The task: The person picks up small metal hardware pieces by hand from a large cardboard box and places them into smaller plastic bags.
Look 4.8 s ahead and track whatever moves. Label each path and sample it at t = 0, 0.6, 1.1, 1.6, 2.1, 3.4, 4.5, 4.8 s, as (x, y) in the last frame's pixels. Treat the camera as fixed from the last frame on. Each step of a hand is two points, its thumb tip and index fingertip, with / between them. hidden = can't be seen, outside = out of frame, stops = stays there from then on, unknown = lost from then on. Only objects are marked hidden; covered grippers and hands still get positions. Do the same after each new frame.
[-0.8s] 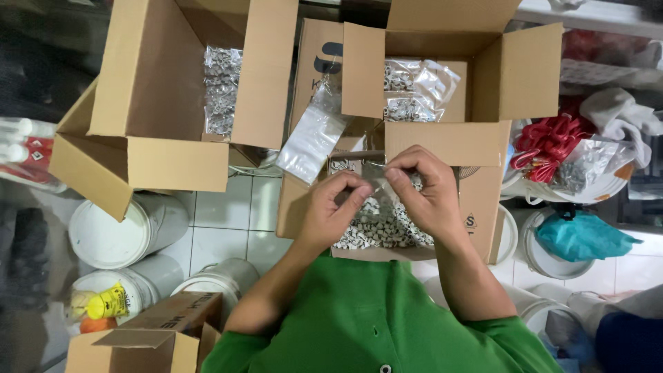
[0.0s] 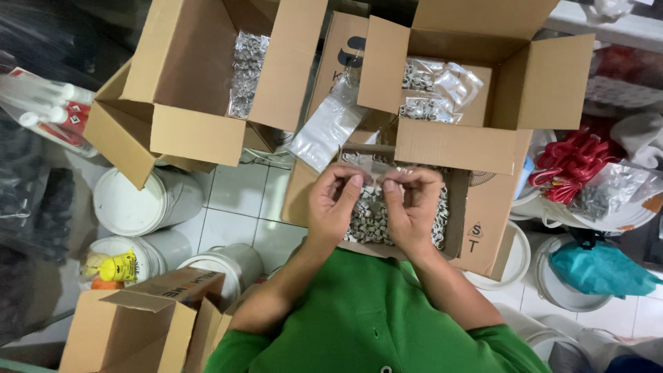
clear plastic bag filled with hardware pieces: (370, 193) (382, 202) (410, 184) (427, 139) (447, 99) (415, 114) stops
left hand: (358, 178)/(361, 175) (364, 198)/(375, 184) (402, 177)/(410, 163) (421, 119)/(421, 113) (444, 104)/(457, 52) (353, 196)/(356, 184) (330, 137)/(322, 135) (306, 155)/(302, 152)
right hand: (389, 184)/(405, 178) (398, 206)/(394, 186) (431, 184)/(431, 164) (460, 132)/(471, 120) (487, 98)/(478, 78) (388, 222)/(382, 201) (339, 234)/(340, 210) (346, 220)/(348, 199)

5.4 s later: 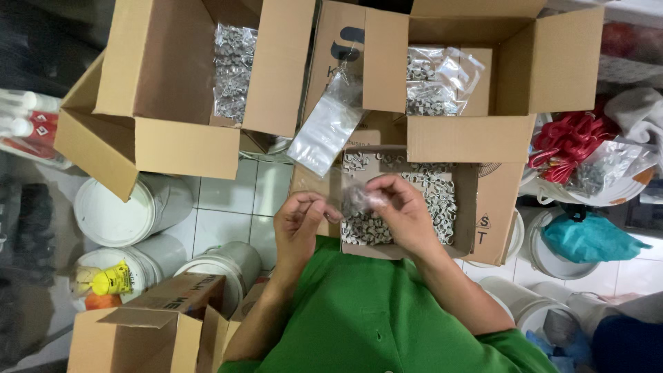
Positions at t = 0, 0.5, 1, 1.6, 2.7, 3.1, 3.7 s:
empty clear plastic bag: (352, 201) (360, 200) (362, 200) (362, 200) (364, 204) (373, 201) (329, 189)
left hand: (320, 204)/(324, 199) (342, 199)/(344, 201) (338, 194)/(346, 203) (340, 199)/(346, 204) (359, 202)/(358, 178) (364, 210)/(370, 176) (332, 189)/(322, 170)
right hand: (369, 200)/(367, 189) (380, 190)/(378, 190) (381, 198)/(398, 177) (379, 199)/(382, 195) (384, 203)/(373, 197) (369, 210)/(370, 200) (370, 204)/(365, 184)

